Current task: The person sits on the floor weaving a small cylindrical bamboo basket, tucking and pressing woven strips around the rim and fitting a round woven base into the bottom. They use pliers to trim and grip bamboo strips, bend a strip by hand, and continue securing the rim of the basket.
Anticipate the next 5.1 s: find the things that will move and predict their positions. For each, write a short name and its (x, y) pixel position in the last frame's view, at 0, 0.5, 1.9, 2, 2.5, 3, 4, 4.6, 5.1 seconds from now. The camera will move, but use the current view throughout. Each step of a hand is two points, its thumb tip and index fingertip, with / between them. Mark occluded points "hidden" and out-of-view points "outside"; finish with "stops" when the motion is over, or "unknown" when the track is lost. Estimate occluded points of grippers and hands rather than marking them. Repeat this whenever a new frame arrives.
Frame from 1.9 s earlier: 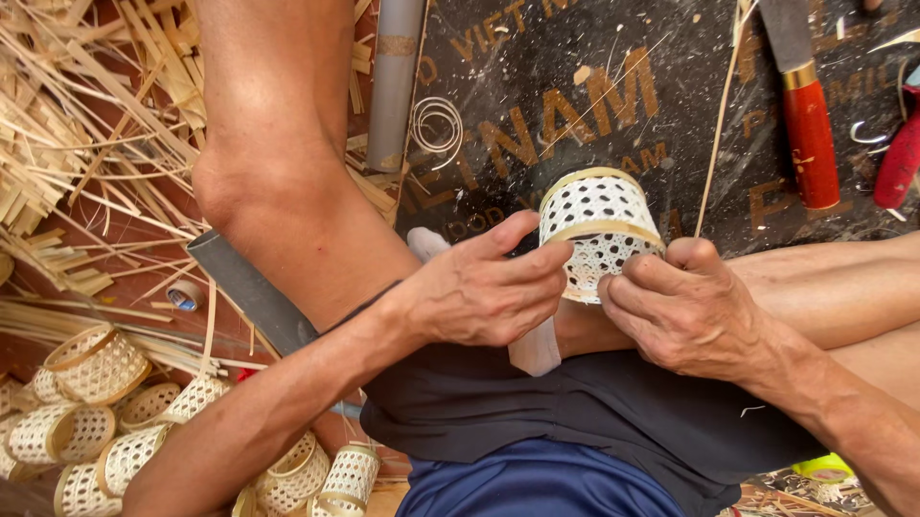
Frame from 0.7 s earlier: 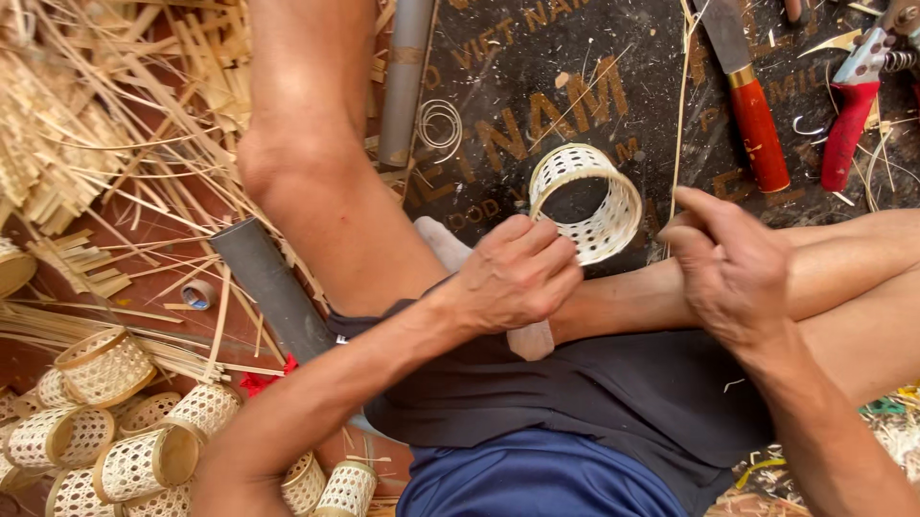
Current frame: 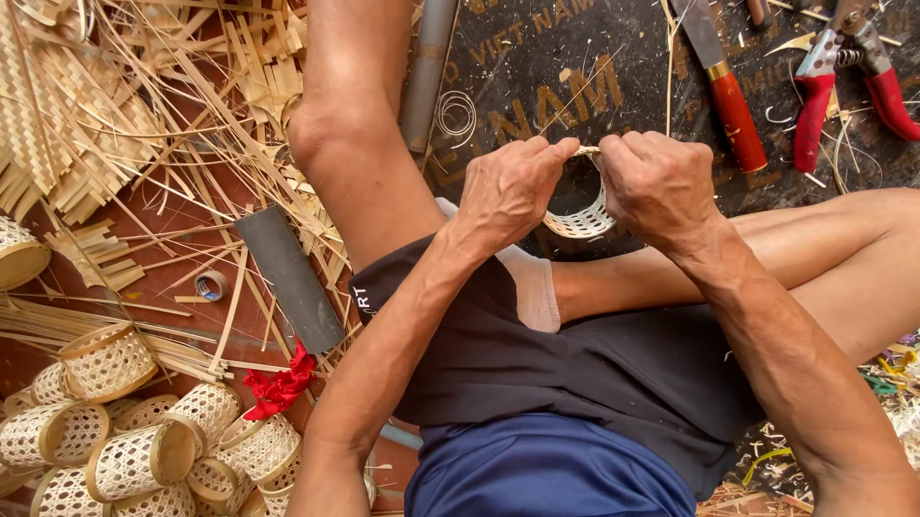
small cylindrical woven bamboo basket: (579, 194) (584, 193) (584, 172) (584, 167) (585, 174) (586, 239) (608, 222) (599, 193) (600, 195)
left hand: (554, 164)/(570, 143) (558, 173)/(554, 140) (540, 191)/(535, 171) (539, 200)/(534, 177) (549, 193)/(544, 147) (549, 285)/(565, 194) (574, 230)/(564, 192) (581, 191)/(566, 136) (569, 187)/(572, 128)
right hand: (601, 154)/(616, 167) (615, 169)/(624, 171) (626, 201)/(629, 192) (626, 195)/(626, 193) (622, 199)/(619, 146) (623, 241)/(617, 201) (632, 247)/(644, 190) (617, 195)/(641, 158) (617, 157)/(633, 163)

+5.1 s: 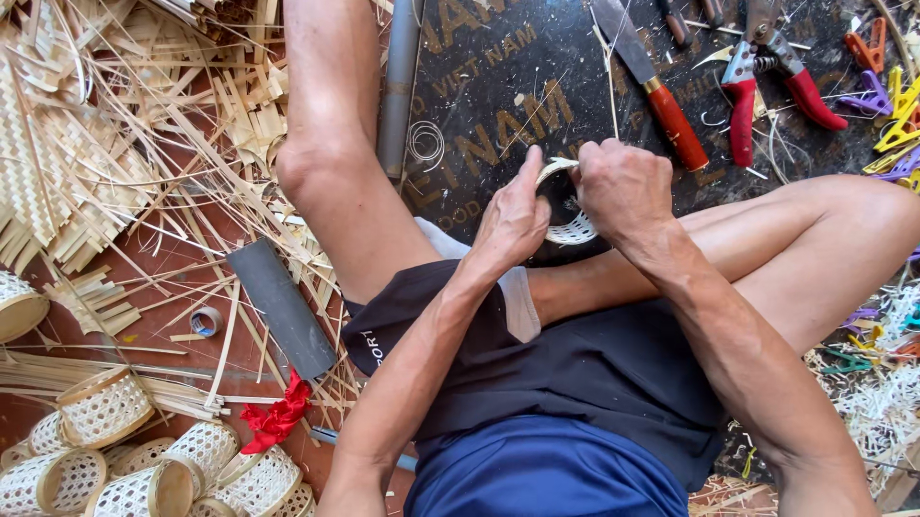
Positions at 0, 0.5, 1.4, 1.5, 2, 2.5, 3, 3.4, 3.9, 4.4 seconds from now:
small cylindrical woven bamboo basket: (566, 204) (581, 189) (593, 302) (609, 332) (603, 320) (605, 317) (595, 320) (571, 280) (559, 224) (547, 210)
left hand: (538, 199)/(534, 145) (545, 250)/(546, 231) (575, 360)/(583, 337) (576, 374)/(587, 349) (586, 395)/(590, 376) (593, 395)/(586, 388) (569, 332)/(563, 317) (528, 255)/(536, 261) (491, 200)/(511, 192) (482, 192)/(505, 183)
right hand: (577, 168)/(592, 172) (640, 175)/(657, 139) (637, 343)/(640, 289) (637, 367)/(646, 320) (655, 376)/(686, 357) (663, 424)/(633, 402) (608, 299)/(614, 288) (651, 229)/(641, 182) (616, 233)/(616, 215) (598, 206)/(592, 193)

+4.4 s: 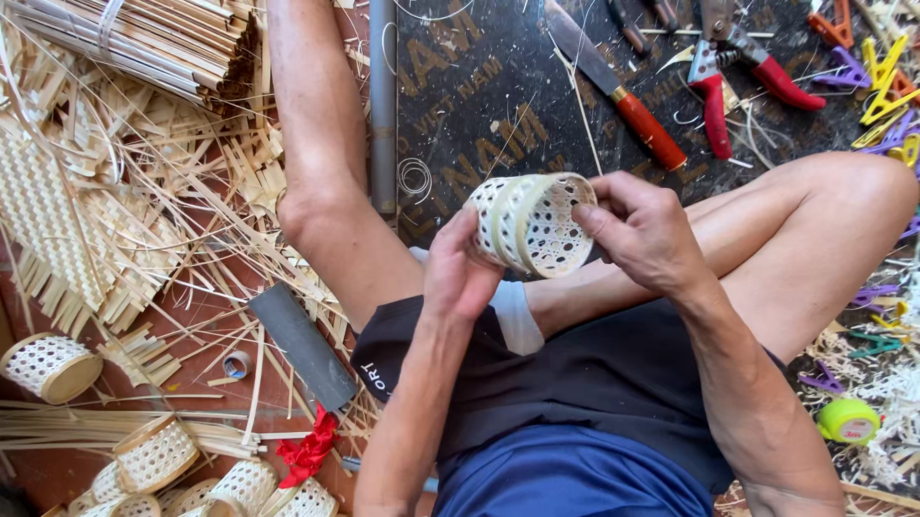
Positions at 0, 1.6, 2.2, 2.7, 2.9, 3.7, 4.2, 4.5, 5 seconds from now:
small cylindrical woven bamboo basket: (532, 224) (538, 188) (543, 181) (543, 176) (545, 178) (541, 177) (539, 183) (539, 185) (530, 179)
left hand: (469, 214)/(490, 204) (500, 205)/(492, 188) (505, 188)/(500, 164) (505, 186)/(501, 165) (506, 187)/(502, 165) (526, 211)/(499, 162) (531, 213)/(497, 164) (527, 214)/(500, 165) (528, 211)/(489, 161)

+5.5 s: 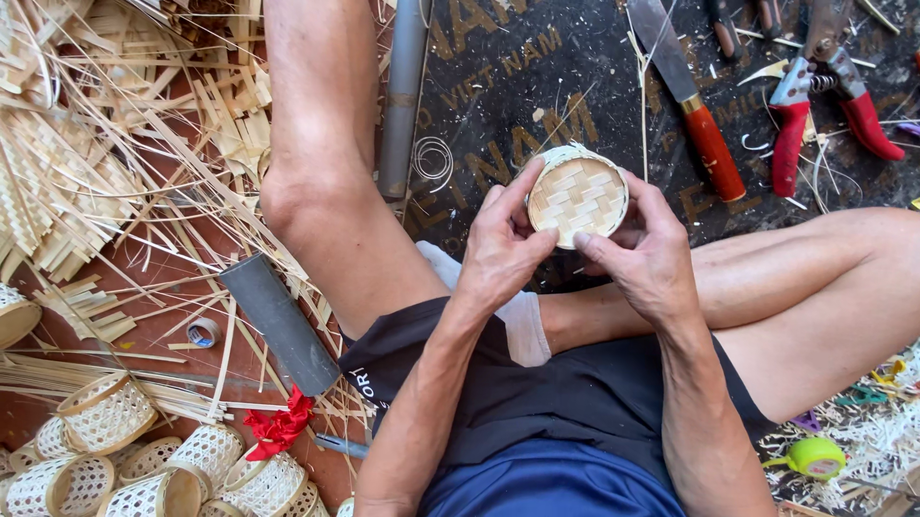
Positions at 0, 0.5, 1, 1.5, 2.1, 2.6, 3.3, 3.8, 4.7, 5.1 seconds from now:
small cylindrical woven bamboo basket: (576, 197) (581, 196) (583, 203) (582, 207) (575, 221) (578, 219) (578, 282) (580, 283) (574, 255) (575, 249)
round woven bamboo base: (578, 201) (581, 200) (584, 207) (583, 211) (578, 226) (583, 235) (595, 328) (587, 321) (573, 259) (575, 259)
left hand: (552, 234)/(537, 160) (551, 234)/(540, 159) (538, 191)/(534, 158) (546, 179)/(542, 148) (530, 210)/(525, 178) (543, 228)/(532, 205) (564, 313)/(564, 300) (551, 305)/(534, 294) (533, 252)/(517, 247) (534, 268)/(519, 258)
right hand: (583, 237)/(609, 177) (574, 230)/(611, 182) (610, 177)/(615, 156) (598, 168)/(599, 144) (607, 193)/(612, 178) (600, 223)/(613, 204) (609, 310)/(620, 297) (605, 302)/(621, 291) (593, 235)/(605, 227) (570, 273)/(597, 220)

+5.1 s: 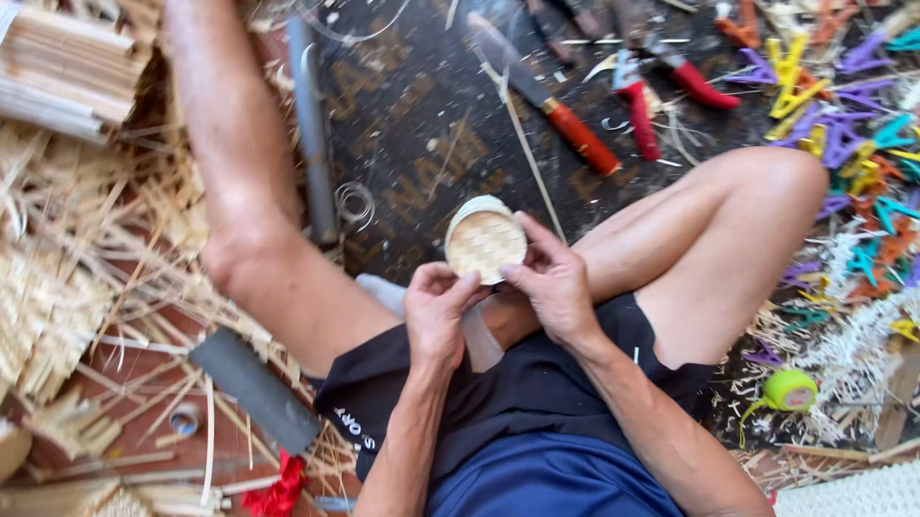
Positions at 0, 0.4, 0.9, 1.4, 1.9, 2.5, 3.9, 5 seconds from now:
small cylindrical woven bamboo basket: (484, 240) (477, 240) (459, 208) stops
round woven bamboo base: (484, 247) (477, 246) (458, 211) stops
dark-handled pliers: (563, 23) (563, 23) (563, 23) (563, 23) (563, 23) (551, 74) (482, 284) (609, 197)
curved bamboo rim strip: outside outside outside outside (404, 114) (429, 140) (436, 265) (478, 223)
left hand: (473, 274)/(458, 269) (457, 275)/(444, 271) (426, 271)/(413, 262) (401, 222)/(388, 210) (378, 162)/(398, 115) (426, 157)/(435, 134) (431, 279)/(432, 271) (304, 280)/(313, 268)
right hand: (504, 269)/(517, 217) (496, 261)/(503, 223) outside outside (458, 96)/(458, 79) (567, 123)/(545, 101) (496, 317)/(504, 299) (602, 231)/(587, 232)

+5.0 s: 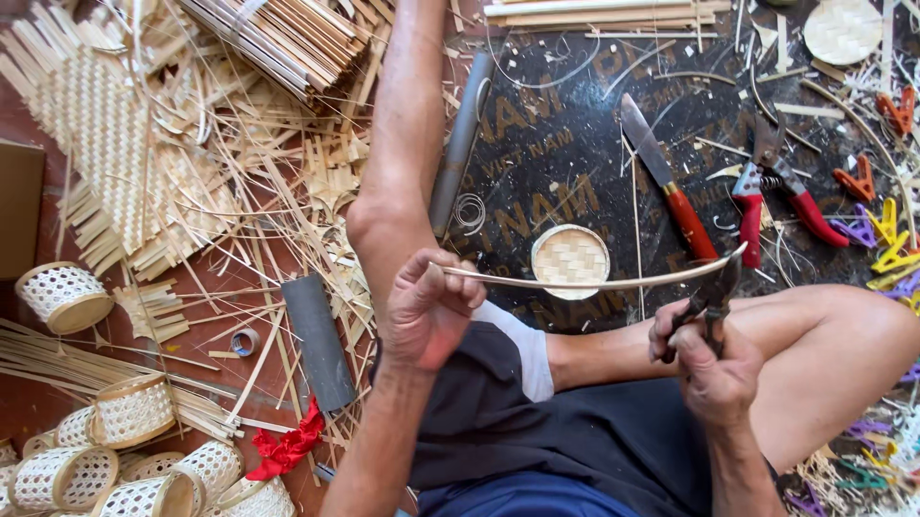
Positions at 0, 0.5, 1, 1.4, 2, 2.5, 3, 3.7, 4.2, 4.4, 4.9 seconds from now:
dark-handled pliers: (707, 304) (612, 315) (590, 306) (587, 333) (585, 339) (589, 366) (746, 95) (661, 123) stops
red-handled pruning shears: (772, 187) (772, 187) (772, 187) (772, 187) (772, 187) (772, 187) (772, 187) (793, 197) (612, 384) (606, 387) (606, 395)
curved bamboo rim strip: (589, 283) (525, 224) (542, 282) (533, 308) (539, 315) (509, 329) (534, 276) (465, 292) (470, 307) stops
left hand: (434, 275)/(445, 268) (502, 218)/(513, 178) (549, 289)/(556, 280) (547, 313)/(551, 309) (544, 320)/(546, 315) (541, 342)/(535, 346) (533, 283)/(542, 277) (530, 310)/(527, 302) (546, 338)/(541, 331) (543, 337)/(539, 331) (540, 343)/(535, 337)
right hand: (690, 333)/(673, 328) (603, 342)/(598, 319) (591, 339)/(613, 330) (590, 367)/(592, 382) (590, 381)/(598, 380) (583, 404)/(592, 403) (684, 118)/(713, 104) (751, 208)/(783, 194) (606, 405)/(612, 344) (604, 403)/(607, 346) (603, 417)/(602, 367)

